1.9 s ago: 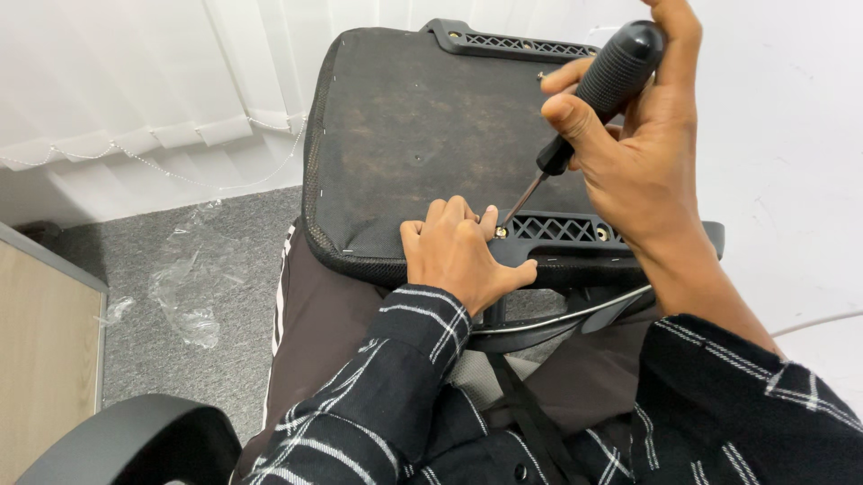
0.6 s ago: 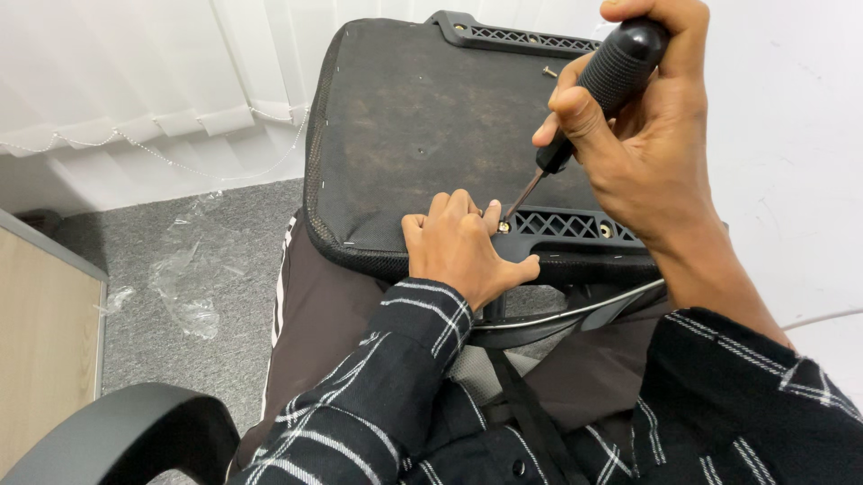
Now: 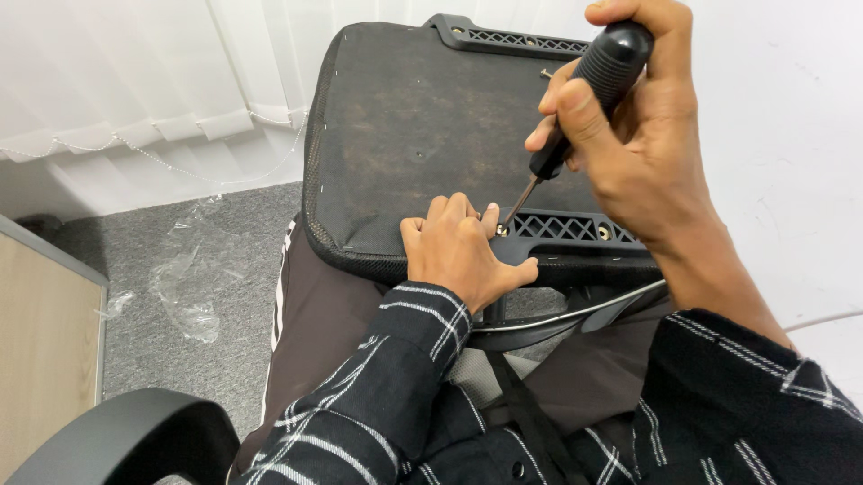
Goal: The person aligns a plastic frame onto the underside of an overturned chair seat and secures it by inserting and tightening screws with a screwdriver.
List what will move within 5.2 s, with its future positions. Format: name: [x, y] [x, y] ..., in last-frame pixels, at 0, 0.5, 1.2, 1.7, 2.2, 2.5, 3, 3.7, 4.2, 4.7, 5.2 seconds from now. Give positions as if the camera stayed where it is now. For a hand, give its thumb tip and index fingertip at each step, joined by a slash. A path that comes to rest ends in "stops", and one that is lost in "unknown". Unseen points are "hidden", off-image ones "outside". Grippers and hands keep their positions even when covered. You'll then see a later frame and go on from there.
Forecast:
black-handled screwdriver: [572, 119] [565, 113] [565, 105] [584, 104] [600, 115] [595, 115] [584, 117] [568, 125] [559, 119] [559, 119] [571, 115]
right hand: [574, 96]/[599, 25] [561, 78]/[591, 11] [581, 74]/outside [625, 74]/outside [636, 84]/[664, 3] [624, 84]/[653, 3] [606, 86]/[630, 3] [578, 95]/[591, 14] [592, 87]/[594, 13] [567, 79]/[598, 6] [605, 71]/outside

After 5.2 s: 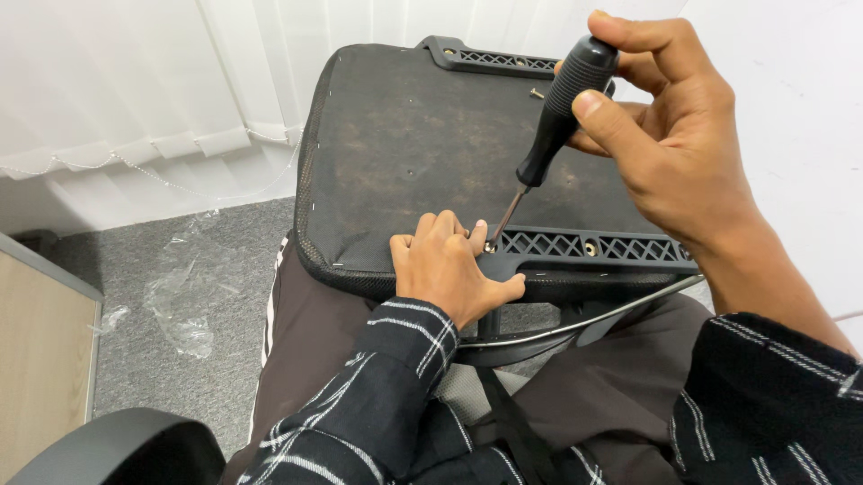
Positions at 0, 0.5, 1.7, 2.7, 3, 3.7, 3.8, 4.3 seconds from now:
black-handled screwdriver: [552, 137] [551, 141] [535, 149] [536, 142] [538, 142] [540, 147] [540, 147] [549, 153]
right hand: [582, 96]/[591, 28] [574, 107]/[591, 31] [561, 129]/[561, 51] [555, 119]/[564, 41] [573, 117]/[572, 43] [565, 123]/[567, 49] [564, 121]/[563, 47] [563, 130]/[567, 55]

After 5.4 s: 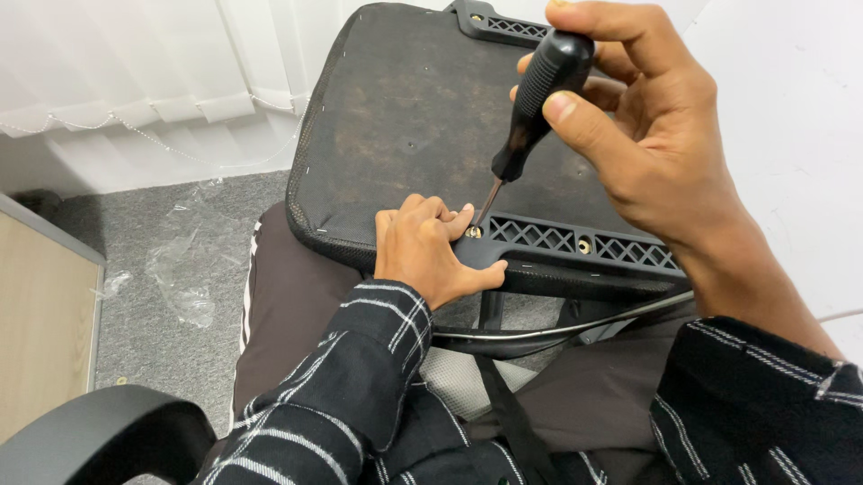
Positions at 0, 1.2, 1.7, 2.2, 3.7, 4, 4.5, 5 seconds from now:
right hand: [553, 104]/[553, 35] [547, 93]/[561, 28] [529, 94]/[545, 20] [539, 90]/[560, 33] [545, 91]/[538, 30] [534, 92]/[546, 31] [535, 84]/[544, 26] [532, 82]/[557, 21]

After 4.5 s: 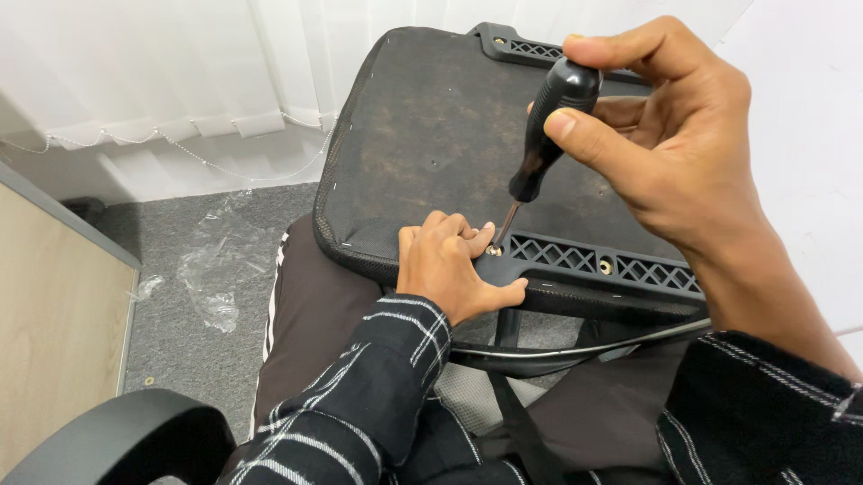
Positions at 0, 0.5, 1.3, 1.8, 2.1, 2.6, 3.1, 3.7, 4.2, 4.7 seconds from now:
right hand: [560, 112]/[570, 59] [557, 109]/[582, 53] [561, 122]/[581, 71] [561, 123]/[576, 75] [556, 127]/[582, 74] [566, 123]/[595, 72] [569, 116]/[590, 69] stops

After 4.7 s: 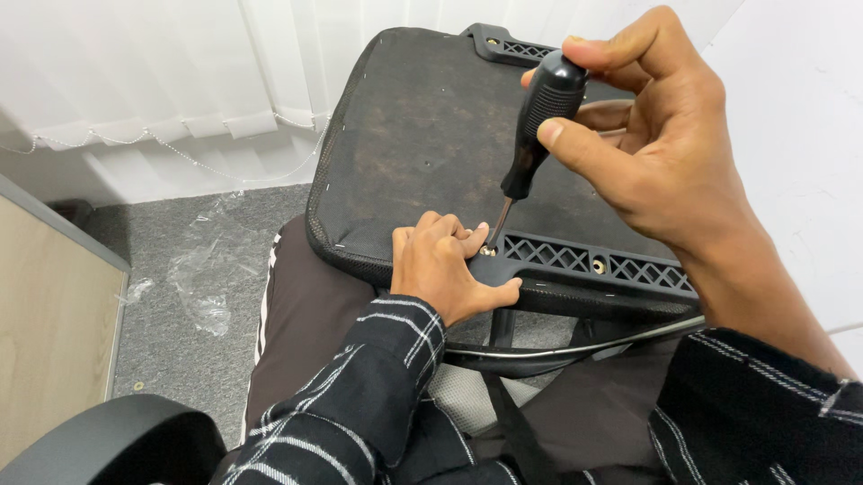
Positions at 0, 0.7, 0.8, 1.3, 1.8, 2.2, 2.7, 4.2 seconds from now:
right hand: [552, 119]/[579, 63] [548, 121]/[584, 64] [547, 122]/[577, 70] [554, 124]/[578, 61] [542, 128]/[579, 68] [553, 113]/[576, 62] [552, 114]/[571, 69] [549, 122]/[557, 75]

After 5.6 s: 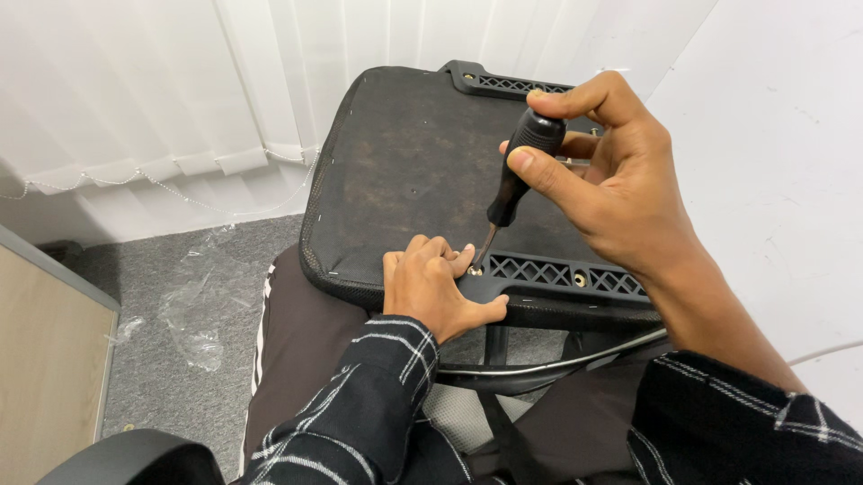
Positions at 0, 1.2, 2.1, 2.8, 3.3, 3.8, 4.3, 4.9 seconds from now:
right hand: [521, 156]/[534, 117] [520, 161]/[516, 107] [531, 150]/[517, 100] [535, 155]/[537, 114] [514, 155]/[547, 107] [532, 157]/[528, 100] [534, 156]/[530, 103] [515, 161]/[539, 95]

